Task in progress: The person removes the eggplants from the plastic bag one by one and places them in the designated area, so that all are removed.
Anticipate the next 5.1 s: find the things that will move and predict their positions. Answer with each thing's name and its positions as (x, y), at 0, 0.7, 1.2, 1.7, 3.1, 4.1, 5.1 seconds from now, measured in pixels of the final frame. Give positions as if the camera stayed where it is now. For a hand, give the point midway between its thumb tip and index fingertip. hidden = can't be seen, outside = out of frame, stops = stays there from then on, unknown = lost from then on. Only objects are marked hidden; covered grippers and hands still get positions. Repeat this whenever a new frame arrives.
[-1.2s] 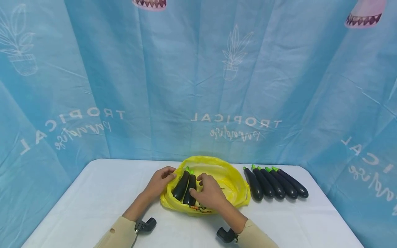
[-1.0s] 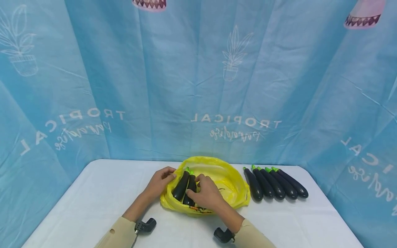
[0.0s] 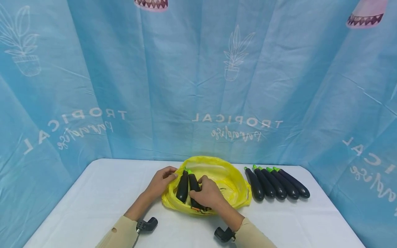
dark purple eggplant with green stem: (195, 189) (199, 188) (204, 187) (215, 189) (248, 203) (275, 208) (302, 188)
right hand: (191, 188) (196, 184) (201, 185) (211, 187) (245, 200) (272, 206) (301, 185)

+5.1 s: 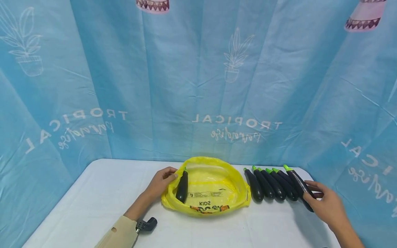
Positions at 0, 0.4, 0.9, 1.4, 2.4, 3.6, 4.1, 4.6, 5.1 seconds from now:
dark purple eggplant with green stem: (301, 189) (304, 178) (304, 176) (300, 178) (299, 179) (302, 183) stops
right hand: (300, 186) (304, 179) (304, 176) (301, 178) (303, 178) (265, 168) (245, 173) (224, 179) (211, 179)

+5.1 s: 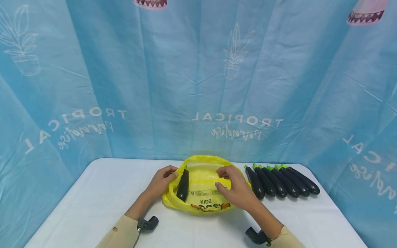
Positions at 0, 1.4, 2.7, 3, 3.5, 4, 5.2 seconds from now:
dark purple eggplant with green stem: (184, 185) (184, 185) (183, 186) (185, 186) (187, 186) (191, 185) (207, 193)
right hand: (211, 178) (185, 178) (180, 181) (180, 182) (182, 183) (186, 179) (202, 187)

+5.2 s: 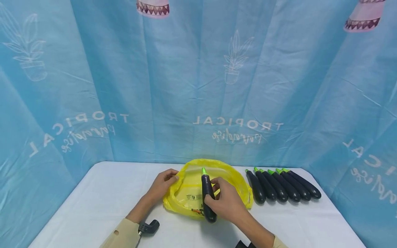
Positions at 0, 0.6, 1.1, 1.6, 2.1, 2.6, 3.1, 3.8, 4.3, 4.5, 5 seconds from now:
dark purple eggplant with green stem: (208, 196) (221, 203) (232, 209) (242, 215) (253, 221) (260, 226) (268, 228) (266, 227) (264, 227) (263, 227) (261, 229)
right hand: (203, 190) (216, 195) (227, 201) (237, 208) (247, 214) (257, 221) (265, 227) (263, 224) (260, 224) (259, 223) (256, 223)

